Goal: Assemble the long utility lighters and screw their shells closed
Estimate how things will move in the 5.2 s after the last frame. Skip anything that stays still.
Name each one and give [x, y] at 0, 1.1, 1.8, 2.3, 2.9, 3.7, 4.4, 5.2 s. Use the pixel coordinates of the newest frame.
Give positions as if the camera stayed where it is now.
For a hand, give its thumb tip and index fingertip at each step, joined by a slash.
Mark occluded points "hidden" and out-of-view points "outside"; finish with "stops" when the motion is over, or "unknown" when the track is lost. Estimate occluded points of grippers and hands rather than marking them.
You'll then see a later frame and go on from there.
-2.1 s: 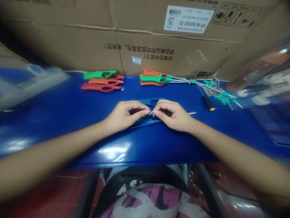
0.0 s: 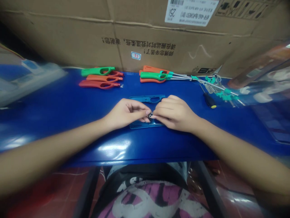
metal nozzle tube with green collar and wires: hidden [197, 116] [198, 115] [197, 115] [197, 114] [198, 115] [199, 115] [194, 111]
left hand: [153, 114]/[153, 113] [153, 114]/[152, 110] [152, 117]/[153, 108] [151, 116]/[153, 110] [152, 116]/[151, 107] [153, 117]/[151, 108] [153, 113]/[149, 108] [154, 116]/[151, 110]
right hand: [153, 116]/[157, 118] [153, 116]/[154, 118] [154, 115]/[154, 118] [151, 116]/[153, 117] [153, 112]/[153, 113] [155, 115]/[153, 115] [157, 113]/[155, 115] [156, 116]/[155, 119]

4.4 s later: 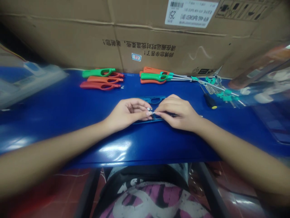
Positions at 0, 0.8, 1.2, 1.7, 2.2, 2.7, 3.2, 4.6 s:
metal nozzle tube with green collar and wires: [200, 116] [194, 112] [195, 112] [194, 112] [193, 111] [196, 111] [197, 111] hidden
right hand: [157, 114]/[156, 116] [157, 117]/[156, 120] [156, 118]/[157, 121] [153, 120]/[155, 122] [155, 117]/[155, 121] [157, 118]/[158, 122] [156, 118]/[158, 121] [156, 112]/[157, 116]

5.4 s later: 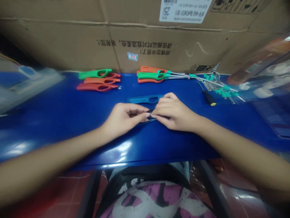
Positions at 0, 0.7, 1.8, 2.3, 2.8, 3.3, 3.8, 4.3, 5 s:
left hand: [151, 116]/[151, 113] [151, 118]/[152, 114] [151, 114]/[149, 109] [148, 122]/[152, 111] [148, 122]/[154, 112] [147, 121]/[155, 115] [148, 123]/[154, 117] [148, 123]/[154, 118] [146, 122]/[152, 116]
right hand: [154, 115]/[154, 119] [154, 117]/[153, 119] [155, 114]/[151, 113] [155, 114]/[152, 114] [155, 114]/[154, 114] [158, 115]/[158, 118] [157, 116]/[158, 118] [158, 117]/[158, 118] [169, 119]/[166, 119]

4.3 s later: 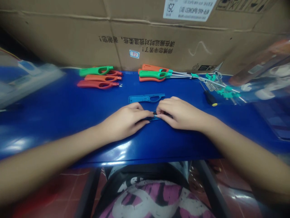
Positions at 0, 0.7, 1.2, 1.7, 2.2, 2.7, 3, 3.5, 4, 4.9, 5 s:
metal nozzle tube with green collar and wires: hidden [164, 115] [171, 114] [167, 114] [167, 114] [171, 115] [164, 115] [171, 115] [180, 113] [197, 110] [197, 110]
left hand: [149, 121]/[155, 116] [147, 121]/[153, 115] [144, 119]/[152, 114] [144, 118]/[151, 113] [145, 118]/[155, 115] [144, 118]/[153, 119] [143, 119]/[154, 118] [144, 119]/[153, 119] [144, 119]/[152, 120] [147, 122]/[154, 120] [148, 122]/[155, 120]
right hand: [159, 115]/[159, 117] [170, 118]/[167, 118] [178, 115]/[177, 117] [174, 113]/[170, 117] [176, 114]/[176, 120] [171, 117]/[172, 121] [164, 117]/[161, 110] [165, 121]/[166, 121] [160, 119]/[158, 117] [158, 118]/[157, 117] [159, 116]/[157, 117]

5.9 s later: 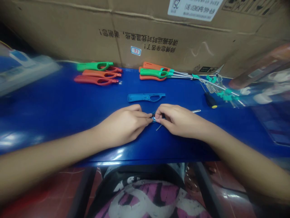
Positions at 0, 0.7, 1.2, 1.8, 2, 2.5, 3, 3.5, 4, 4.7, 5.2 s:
blue lighter shell half: [152, 119] [153, 119] [154, 120] [153, 120] [153, 120] [151, 119] [145, 123] [143, 125] [143, 125] [146, 122] [146, 119]
metal nozzle tube with green collar and wires: [195, 111] [161, 127] [162, 129] [160, 127] [159, 126] [158, 126] [193, 111] [155, 125] [154, 127] [161, 121] [174, 116]
right hand: [159, 119]/[158, 120] [162, 121]/[162, 124] [160, 122]/[158, 124] [162, 120]/[159, 124] [162, 120]/[160, 123] [161, 120]/[159, 123] [158, 127]/[157, 130] [163, 128]/[159, 128] [161, 128]/[157, 128] [161, 124]/[159, 124] [170, 117]/[167, 120]

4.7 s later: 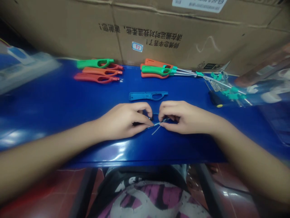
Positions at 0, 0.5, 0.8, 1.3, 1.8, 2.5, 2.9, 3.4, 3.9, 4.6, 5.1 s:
blue lighter shell half: [148, 122] [148, 119] [149, 116] [150, 113] [151, 109] [147, 110] [146, 111] [146, 111] [147, 111] stops
metal nozzle tube with green collar and wires: [164, 121] [180, 116] [171, 115] [173, 114] [192, 110] stops
small clear gas tank: hidden hidden hidden hidden hidden hidden [222, 80] [177, 89] [180, 90] stops
left hand: [148, 125]/[154, 127] [146, 125]/[153, 125] [147, 120]/[153, 119] [149, 118]/[155, 114] [146, 114]/[154, 110] [143, 114]/[152, 108] [144, 115]/[153, 107] [145, 115]/[154, 109] stops
right hand: [164, 124]/[162, 124] [174, 117]/[170, 119] [176, 117]/[174, 118] [173, 115]/[176, 116] [178, 94]/[180, 96] [214, 88]/[216, 90] [213, 83]/[217, 86] [176, 91]/[180, 92] [223, 96]/[219, 92] [223, 97]/[218, 94] [201, 89]/[199, 85]

